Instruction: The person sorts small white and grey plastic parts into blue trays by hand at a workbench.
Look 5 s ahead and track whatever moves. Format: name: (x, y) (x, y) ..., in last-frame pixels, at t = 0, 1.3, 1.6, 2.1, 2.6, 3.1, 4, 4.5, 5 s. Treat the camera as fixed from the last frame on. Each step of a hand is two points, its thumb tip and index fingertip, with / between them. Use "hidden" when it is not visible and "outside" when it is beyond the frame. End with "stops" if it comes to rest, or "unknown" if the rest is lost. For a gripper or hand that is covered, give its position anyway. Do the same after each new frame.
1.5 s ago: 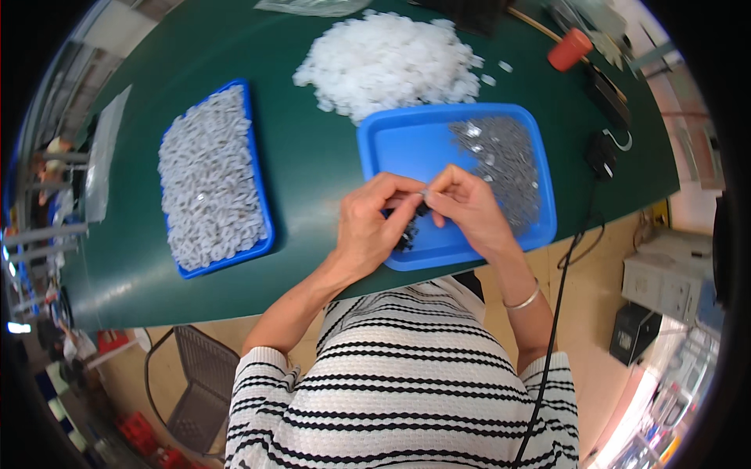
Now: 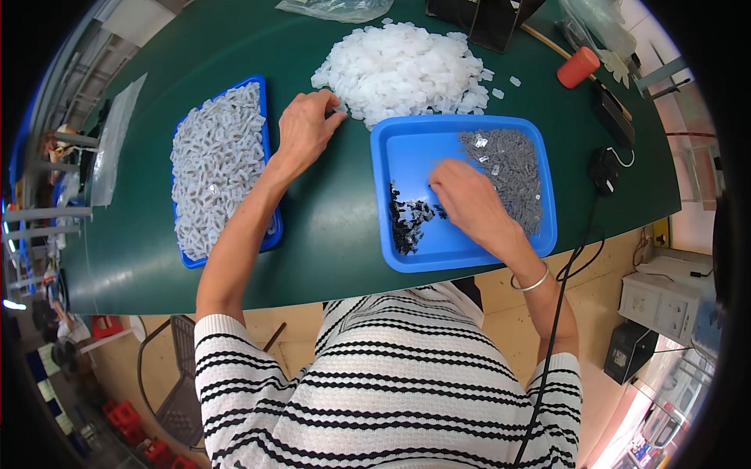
tiny black plastic insert: hidden (435, 196) (433, 196) (429, 195) (433, 195) (436, 199) (419, 190) hidden hidden
left hand: (337, 114)/(334, 108) (425, 198)/(428, 182) (428, 202)/(427, 187) (423, 195)/(420, 179) (426, 199)/(424, 189) (431, 202)/(430, 194) (414, 192)/(417, 185) (422, 180)/(426, 170) (430, 189)/(432, 181)
right hand: (442, 189)/(442, 185) (452, 205)/(452, 200) (449, 209)/(450, 203) (436, 203)/(443, 193) (440, 201)/(444, 193) (440, 205)/(444, 196) (474, 169)/(472, 159) (452, 188)/(449, 184) (452, 196)/(451, 189)

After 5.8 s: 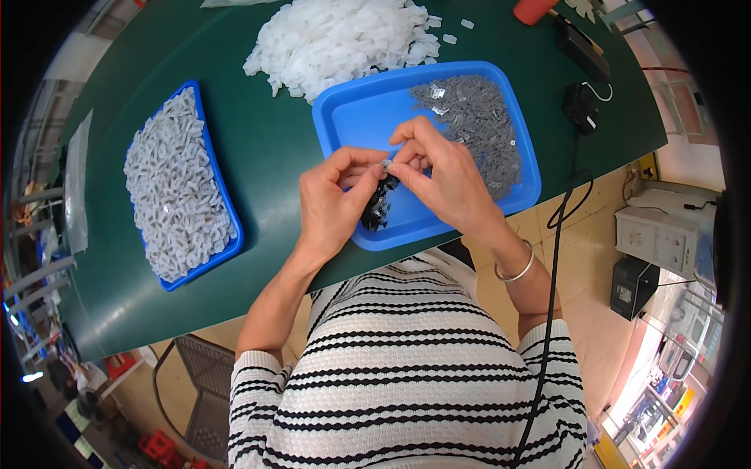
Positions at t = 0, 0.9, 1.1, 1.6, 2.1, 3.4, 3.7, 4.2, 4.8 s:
small translucent white plastic shell: (385, 165) (388, 161) (388, 162) (386, 166) (390, 177) (381, 192) (228, 122) hidden hidden
left hand: (377, 169)/(380, 158) (379, 164)/(381, 152) (378, 164)/(379, 152) (379, 167)/(379, 156) (382, 182)/(383, 173) (371, 194)/(381, 181) (214, 135)/(217, 125) (165, 156)/(163, 148) (278, 122)/(274, 119)
right hand: (398, 167)/(402, 145) (398, 171)/(399, 163) (404, 167)/(405, 166) (396, 170)/(400, 172) (401, 174)/(399, 177) (387, 196)/(402, 191) (409, 156)/(408, 153) (413, 179)/(412, 170) (427, 149)/(430, 147)

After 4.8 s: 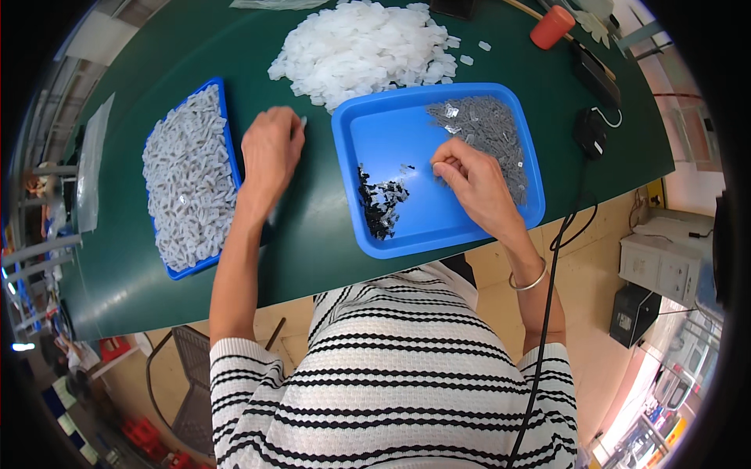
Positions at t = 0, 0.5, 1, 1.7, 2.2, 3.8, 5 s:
small translucent white plastic shell: (303, 121) (353, 165) (401, 177) (411, 172) (408, 176) (389, 178) (397, 182)
left hand: (298, 127)/(294, 124) (351, 174)/(342, 167) (403, 190)/(404, 168) (407, 181)/(403, 168) (405, 186)/(401, 175) (384, 182)/(387, 177) (388, 183)/(395, 175)
right hand: (439, 166)/(441, 164) (428, 181)/(423, 178) (433, 185)/(430, 176) (419, 181)/(423, 177) (414, 182)/(420, 174) (446, 164)/(447, 160) (413, 178)/(414, 173)

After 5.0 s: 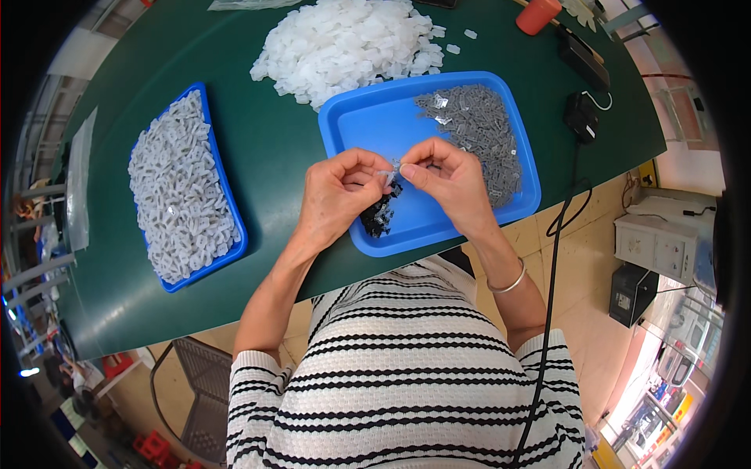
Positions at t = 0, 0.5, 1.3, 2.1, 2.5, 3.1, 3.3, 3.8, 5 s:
small translucent white plastic shell: hidden hidden hidden hidden hidden (325, 139) (362, 154) (378, 157) (387, 161)
left hand: (380, 178)/(386, 169) (384, 176)/(390, 165) (374, 183)/(379, 166) (156, 143)/(154, 136) (262, 98)/(261, 87) (316, 141)/(319, 132) (355, 156)/(358, 146) (377, 162)/(379, 149) (380, 169)/(380, 162)
right hand: (405, 171)/(406, 166) (403, 174)/(404, 169) (388, 188)/(398, 183) (415, 167)/(412, 164) (413, 160)/(416, 159) (413, 166)/(414, 163) (394, 167)/(392, 162) (402, 167)/(407, 160) (403, 169)/(401, 141)

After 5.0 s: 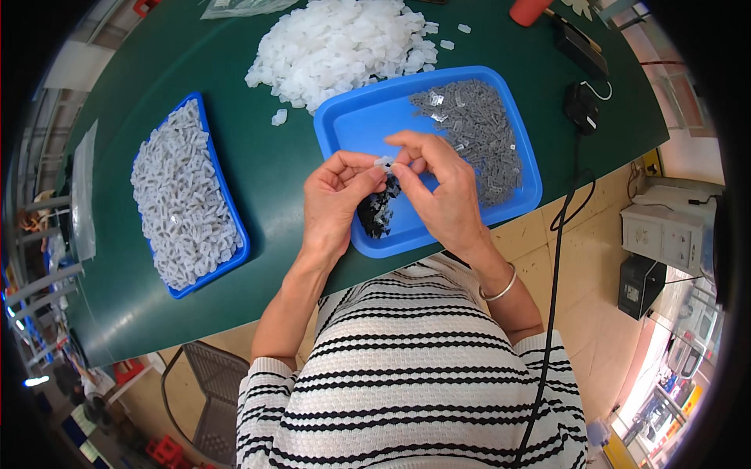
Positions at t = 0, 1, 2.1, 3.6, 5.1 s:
small translucent white plastic shell: (384, 163) (386, 158) (387, 177) (383, 161) (309, 156)
left hand: (377, 170)/(377, 164) (383, 169)/(380, 156) (379, 182)/(384, 167) (374, 160)/(377, 150) (284, 159)/(287, 151)
right hand: (400, 170)/(396, 142) (396, 166)/(398, 160) (394, 180)/(395, 155) (411, 164)/(412, 161) (381, 170)/(374, 153)

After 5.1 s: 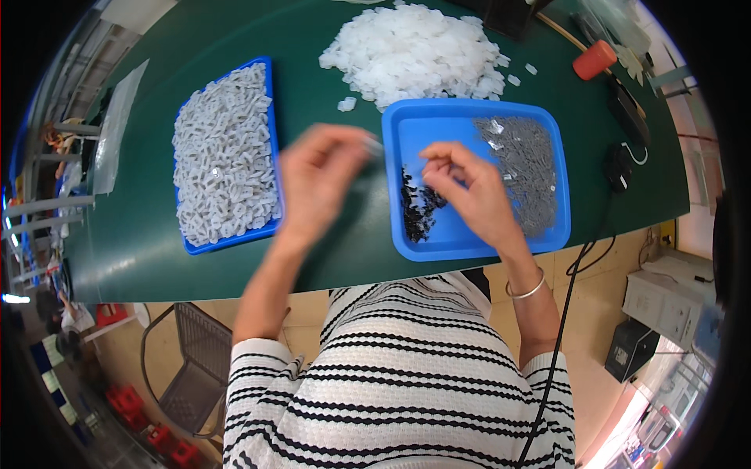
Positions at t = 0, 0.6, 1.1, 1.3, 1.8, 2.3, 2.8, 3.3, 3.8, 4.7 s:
small translucent white plastic shell: (349, 102) (349, 102) (358, 118) (363, 125) (433, 162) (441, 172) (447, 175) (443, 176) (444, 179) (429, 173)
tiny black plastic insert: hidden hidden (466, 178) (458, 178) (448, 172) (450, 178) (448, 180) (446, 181) (443, 183) (427, 174)
left hand: (347, 143)/(353, 136) (275, 113)/(277, 103) (352, 121)/(356, 113) (357, 127)/(357, 119) (427, 162)/(432, 153) (440, 177)/(441, 163) (440, 185)/(440, 171) (437, 184)/(437, 173) (440, 184)/(441, 175) (421, 175)/(424, 166)
right hand: (436, 179)/(433, 161) (455, 178)/(451, 172) (470, 183)/(472, 181) (466, 184)/(462, 174) (452, 179)/(452, 168) (457, 182)/(464, 162) (455, 182)/(457, 159) (446, 182)/(451, 148) (448, 187)/(454, 152) (497, 183)/(493, 174)

